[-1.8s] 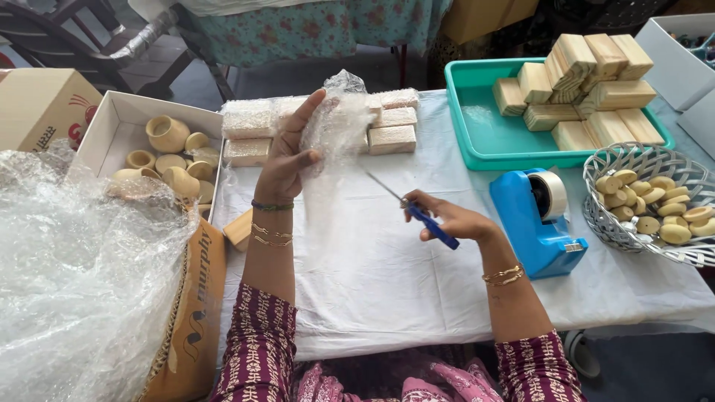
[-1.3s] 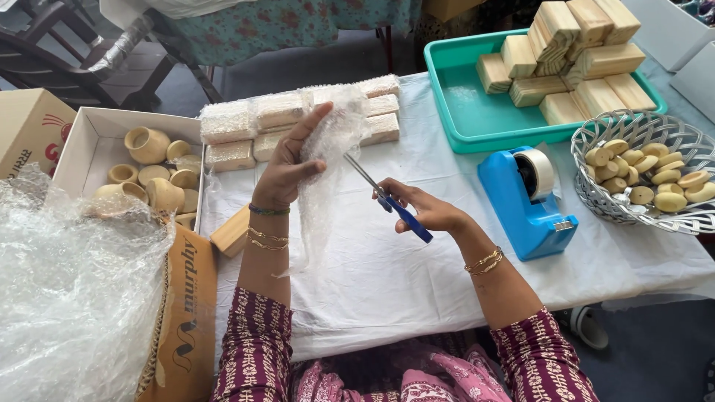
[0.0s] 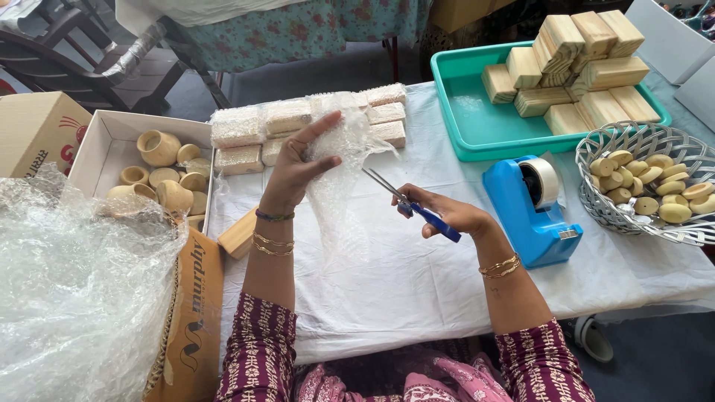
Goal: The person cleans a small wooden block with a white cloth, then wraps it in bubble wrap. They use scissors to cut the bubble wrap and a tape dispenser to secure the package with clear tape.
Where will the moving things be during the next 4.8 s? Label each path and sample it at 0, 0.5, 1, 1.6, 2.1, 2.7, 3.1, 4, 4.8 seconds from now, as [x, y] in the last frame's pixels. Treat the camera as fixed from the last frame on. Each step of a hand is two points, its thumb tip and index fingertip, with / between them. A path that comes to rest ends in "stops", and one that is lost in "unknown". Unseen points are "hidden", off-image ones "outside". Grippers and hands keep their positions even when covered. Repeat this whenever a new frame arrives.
blue-handled scissors: [416, 208] [411, 204] [410, 208] [414, 207] [404, 208] [408, 210] [407, 212] [401, 217] [429, 173]
clear bubble wrap sheet: [341, 168] [358, 175] [352, 186] [350, 190] [351, 197] [357, 200] [362, 203] [363, 231] [362, 207]
left hand: [340, 162]/[338, 117] [375, 194]/[374, 132] [359, 192]/[365, 139] [343, 178]/[345, 152] [365, 199]/[371, 136] [356, 189]/[366, 152] [365, 195]/[373, 150] [378, 223]/[398, 198] [356, 207]/[363, 139]
right hand: [425, 239]/[393, 205] [404, 231]/[400, 202] [407, 238]/[401, 209] [409, 235]/[408, 209] [400, 241]/[396, 206] [405, 241]/[400, 207] [404, 243]/[396, 208] [403, 245]/[402, 211] [423, 209]/[409, 166]

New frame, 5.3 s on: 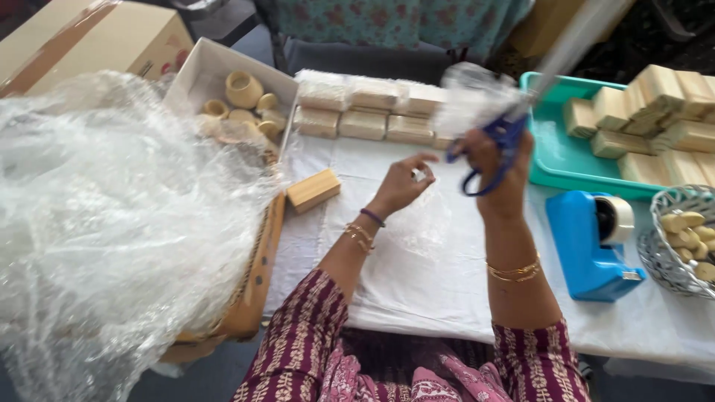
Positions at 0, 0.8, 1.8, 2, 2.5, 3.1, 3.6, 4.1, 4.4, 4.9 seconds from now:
blue-handled scissors: [516, 117] [192, 234] stops
small wooden block: [313, 190] [313, 190] [313, 190] [313, 190] [313, 190] [313, 190] [321, 184] [441, 196] stops
clear bubble wrap sheet: [411, 223] [404, 211] [444, 170] [440, 178] [426, 183] [427, 184] [422, 186] [432, 186] stops
left hand: [434, 180]/[439, 156] [422, 157]/[426, 153] [387, 146]/[394, 130] [371, 168]/[374, 149] [424, 189]/[422, 163] [424, 212]/[415, 163] [321, 199]/[316, 171] [433, 208]/[438, 182] [430, 212]/[441, 183] [430, 209]/[431, 190]
right hand: [472, 134]/[477, 130] [409, 157]/[413, 117] [484, 170]/[509, 142] [493, 178]/[504, 160] [428, 196]/[435, 169] [430, 208]/[452, 160] [432, 199]/[451, 161] [454, 185]/[458, 157] [455, 185]/[453, 162] [448, 216]/[458, 205]

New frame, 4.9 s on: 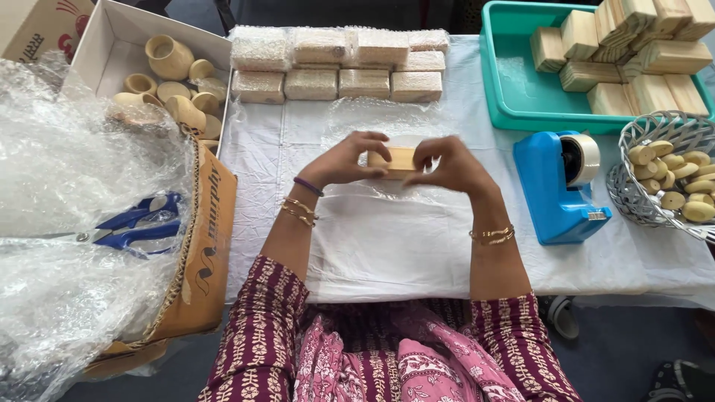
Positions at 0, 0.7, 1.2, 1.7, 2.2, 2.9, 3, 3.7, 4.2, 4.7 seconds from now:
clear bubble wrap sheet: [389, 151] [388, 144] [387, 138] [383, 142] [387, 140] [392, 140] stops
strip of clear tape: hidden hidden hidden hidden hidden hidden hidden hidden [600, 192] [594, 227]
left hand: [388, 176]/[389, 154] [382, 166]/[387, 149] [384, 159]/[386, 148] [361, 162]/[358, 151] [395, 159]/[388, 145] [396, 151]/[392, 148] stops
right hand: [405, 182]/[417, 169] [404, 195]/[403, 192] [402, 152]/[407, 147] [402, 157]/[408, 148] [403, 152]/[409, 149] [603, 210]/[614, 211] [597, 216]/[606, 218] [605, 202]/[609, 202] [610, 206]/[609, 205] [593, 227]/[593, 229]

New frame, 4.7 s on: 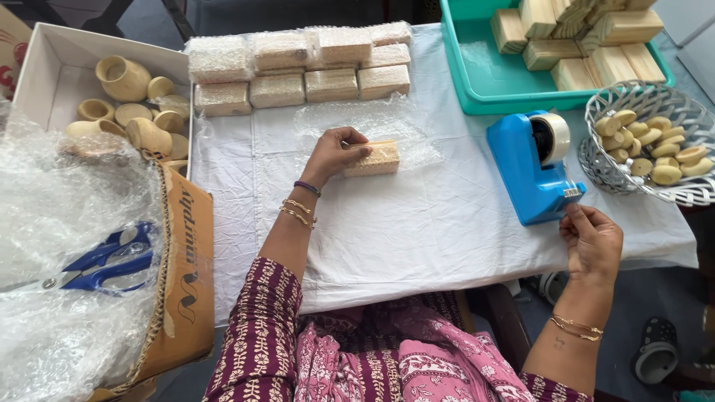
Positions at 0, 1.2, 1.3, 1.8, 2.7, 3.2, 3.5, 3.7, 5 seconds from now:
strip of clear tape: [572, 204] [374, 144] [375, 145] [378, 149] hidden hidden hidden hidden hidden
left hand: [371, 150]/[366, 145] [372, 148]/[368, 145] [372, 148]/[368, 145] [372, 149]/[368, 146] [365, 144]/[366, 145] [366, 146]/[364, 147] [363, 169]/[357, 151] [358, 179]/[357, 159] [367, 156]/[358, 146]
right hand: [570, 205]/[571, 207] [377, 148]/[367, 128] [378, 150]/[372, 123] [389, 132]/[388, 129] [373, 147]/[378, 143] [377, 161]/[375, 147] [376, 171]/[372, 151] [378, 168]/[375, 155] [388, 140]/[384, 138]

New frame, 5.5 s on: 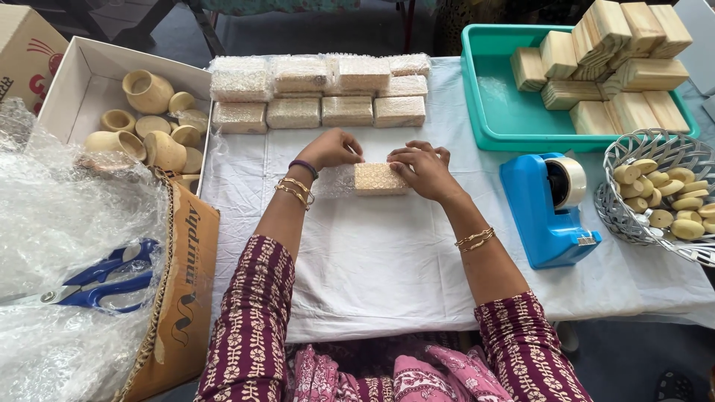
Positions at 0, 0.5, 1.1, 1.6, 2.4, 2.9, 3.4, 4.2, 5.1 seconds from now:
small wooden block: [381, 179] [381, 186] [382, 199] [386, 197] [386, 198] [387, 197] [389, 198] [391, 200] [387, 196]
clear bubble wrap sheet: [371, 178] [379, 185] [382, 198] [388, 196] stops
strip of clear tape: hidden hidden hidden hidden [573, 212] [586, 245] [415, 216] [400, 194] hidden
left hand: [361, 160]/[358, 157] [375, 175]/[370, 172] [376, 196]/[369, 193] [378, 202]/[377, 200] [378, 204]/[377, 202] [378, 205]/[377, 202] [381, 205]/[380, 201] [378, 203]/[395, 183] [379, 204]/[388, 183]
right hand: [393, 167]/[390, 165] [392, 177]/[394, 172] [391, 195]/[383, 190] [417, 194]/[415, 193] [582, 221]/[587, 222] [588, 248]/[590, 249] [419, 213]/[420, 211] [397, 193]/[408, 185] [405, 205]/[439, 177]

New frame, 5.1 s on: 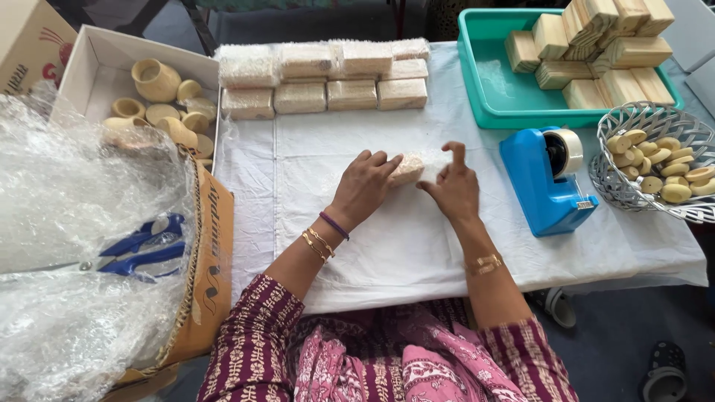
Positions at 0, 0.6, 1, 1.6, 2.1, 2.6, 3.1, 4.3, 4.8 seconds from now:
clear bubble wrap sheet: [403, 170] [401, 172] [402, 173] [402, 171] [402, 170] [395, 172] [399, 173] [388, 157] [395, 158]
strip of clear tape: hidden hidden [579, 182] [599, 226] [409, 193] [392, 170] hidden hidden hidden
left hand: [391, 179]/[400, 158] [380, 184]/[376, 176] [380, 183]/[376, 181] [379, 182]/[376, 179] [382, 181]/[376, 180] [387, 176]/[384, 163] [386, 185]/[381, 169] [387, 159]/[368, 130] [358, 155]/[352, 118]
right hand: [415, 181]/[448, 152] [590, 196]/[594, 195] [585, 191]/[592, 192] [583, 220]/[596, 217] [405, 190]/[405, 189] [386, 168]/[396, 165] [404, 184]/[423, 170] [375, 167]/[384, 135] [379, 178]/[387, 145]

